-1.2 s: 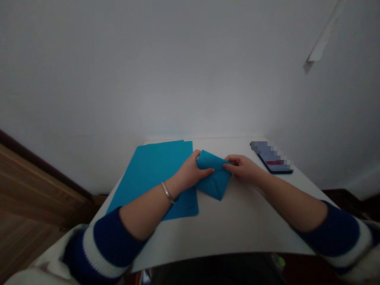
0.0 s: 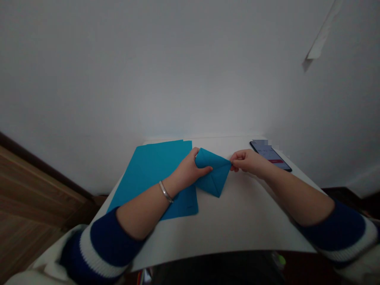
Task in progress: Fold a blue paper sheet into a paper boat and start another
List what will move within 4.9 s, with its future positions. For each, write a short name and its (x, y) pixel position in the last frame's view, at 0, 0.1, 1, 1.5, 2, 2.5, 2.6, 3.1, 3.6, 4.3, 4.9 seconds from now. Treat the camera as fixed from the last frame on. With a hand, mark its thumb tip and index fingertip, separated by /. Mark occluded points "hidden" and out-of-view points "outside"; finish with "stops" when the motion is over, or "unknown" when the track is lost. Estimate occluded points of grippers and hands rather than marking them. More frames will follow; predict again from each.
folded blue paper: (213, 171) (213, 171) (215, 170) (217, 168) (216, 166) (218, 164) (218, 163) (222, 159) (219, 159) (215, 153) (214, 161)
left hand: (211, 168)/(205, 154) (212, 168)/(205, 155) (210, 169)/(208, 156) (209, 168)/(208, 158) (207, 166)/(206, 154) (207, 166)/(206, 154) (206, 167)/(205, 155) (202, 167)/(203, 152) (210, 161)/(207, 156) (195, 154)/(195, 141) (206, 162)/(210, 161)
right hand: (230, 165)/(232, 168) (231, 165)/(231, 168) (220, 167)/(224, 171) (222, 165)/(226, 169) (223, 162)/(229, 166) (225, 159)/(230, 162) (226, 158)/(231, 162) (231, 154)/(233, 157) (225, 157)/(229, 160) (234, 150)/(227, 154) (222, 171)/(211, 164)

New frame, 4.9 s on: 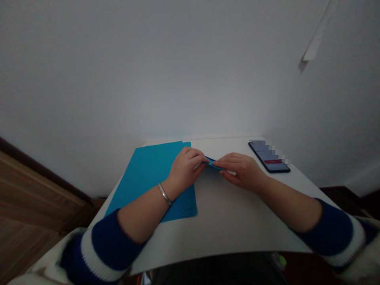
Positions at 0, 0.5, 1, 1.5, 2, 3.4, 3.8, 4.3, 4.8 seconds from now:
folded blue paper: (213, 163) (211, 158) (214, 163) (214, 167) (214, 169) (214, 169) (216, 167) stops
left hand: (206, 164)/(209, 163) (197, 156)/(199, 155) (203, 168)/(209, 164) (207, 172)/(204, 175) (206, 171)/(204, 170) (209, 176)/(206, 177) (204, 169)/(198, 175) (204, 170)/(195, 173) (205, 172)/(197, 176)
right hand: (221, 173)/(210, 166) (224, 164)/(218, 148) (228, 170)/(220, 167) (223, 172)/(223, 173) (222, 171)/(225, 173) (221, 176)/(222, 177) (221, 171)/(226, 175) (222, 170)/(222, 166) (223, 171)/(222, 166)

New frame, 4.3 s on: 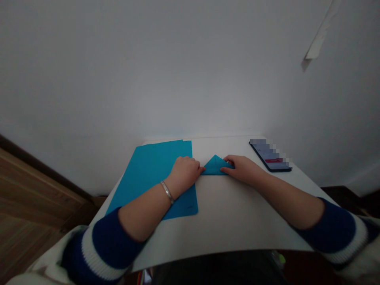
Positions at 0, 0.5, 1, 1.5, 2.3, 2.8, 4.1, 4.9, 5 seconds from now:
folded blue paper: (216, 166) (218, 168) (217, 168) (216, 172) (217, 173) stops
left hand: (204, 168)/(195, 171) (205, 171)/(198, 174) (202, 167)/(200, 166) (211, 178)/(215, 166) (211, 179)/(215, 167) (210, 180)/(214, 167) (212, 184)/(219, 171) (206, 187)/(216, 186) (204, 188)/(214, 187)
right hand: (222, 169)/(222, 164) (224, 169)/(223, 165) (224, 169)/(223, 163) (222, 170)/(218, 166) (233, 172)/(238, 175) (234, 174)/(241, 176) (219, 179)/(226, 167) (239, 176)/(245, 173) (239, 176)/(245, 173)

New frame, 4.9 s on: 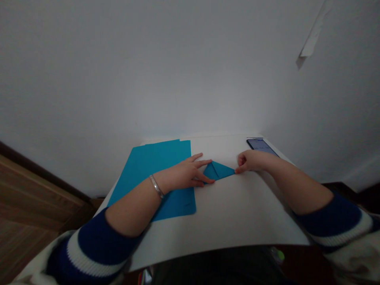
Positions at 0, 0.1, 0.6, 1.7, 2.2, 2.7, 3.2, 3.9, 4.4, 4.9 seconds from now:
folded blue paper: (217, 171) (217, 171) (215, 171) (211, 162) (212, 155) (209, 160) (209, 155) (212, 162) (212, 164) (210, 152)
left hand: (202, 185)/(213, 183) (200, 186)/(211, 184) (206, 181)/(209, 173) (202, 166)/(202, 168) (195, 159)/(196, 161) (199, 163)/(204, 161) (192, 159)/(191, 163) (200, 163)/(201, 163) (199, 164)/(200, 164) (199, 158)/(206, 146)
right hand: (236, 173)/(242, 169) (237, 173)/(243, 170) (229, 172)/(226, 163) (218, 165)/(216, 166) (227, 157)/(225, 158) (216, 163)/(211, 160) (225, 155)/(221, 154) (216, 164)/(216, 163) (217, 163)/(216, 162) (215, 160)/(212, 147)

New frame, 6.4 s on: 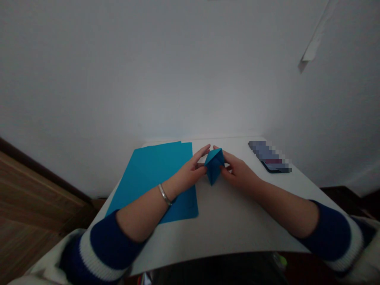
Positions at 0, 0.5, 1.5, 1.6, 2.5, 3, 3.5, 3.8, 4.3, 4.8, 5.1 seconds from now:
folded blue paper: (214, 165) (212, 164) (211, 164) (211, 164) (211, 171) (213, 176) (212, 178) (210, 177) (214, 174) (212, 167) (211, 164)
left hand: (207, 169)/(210, 144) (204, 169)/(206, 144) (215, 174)/(201, 147) (215, 174)/(202, 146) (211, 162)/(211, 165) (216, 168)/(216, 168) (211, 161)/(210, 166) (208, 160)/(207, 163) (212, 168)/(207, 163) (212, 167)/(208, 167) (209, 163)/(205, 167)
right hand: (221, 167)/(211, 148) (225, 163)/(213, 156) (221, 165)/(215, 151) (217, 167)/(215, 152) (216, 165)/(215, 172) (214, 163)/(214, 172) (214, 166)/(213, 172) (211, 168)/(218, 180) (215, 165)/(217, 170) (214, 171)/(212, 170) (216, 167)/(220, 169)

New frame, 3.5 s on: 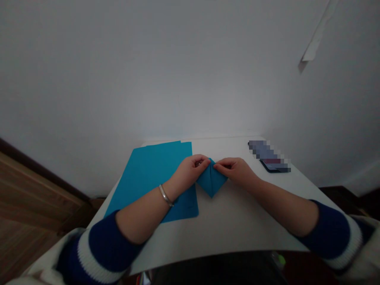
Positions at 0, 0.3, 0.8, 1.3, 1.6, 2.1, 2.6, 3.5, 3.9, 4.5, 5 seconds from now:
folded blue paper: (212, 178) (210, 177) (214, 175) (212, 167) (211, 164) (209, 163) (208, 164) (205, 159) (213, 164) stops
left hand: (211, 161)/(210, 166) (208, 160)/(207, 164) (212, 168)/(207, 164) (212, 167)/(207, 167) (209, 163)/(205, 167) (207, 161)/(204, 165) (207, 162)/(203, 167) (201, 157)/(194, 146) (206, 160)/(210, 153) (210, 169)/(214, 163) (209, 169)/(212, 170)
right hand: (214, 167)/(213, 172) (211, 168)/(218, 180) (215, 165)/(217, 170) (214, 171)/(211, 170) (216, 167)/(219, 169) (218, 164)/(218, 166) (219, 165)/(220, 170) (223, 161)/(217, 158) (223, 163)/(217, 162) (217, 168)/(215, 168) (216, 168)/(214, 169)

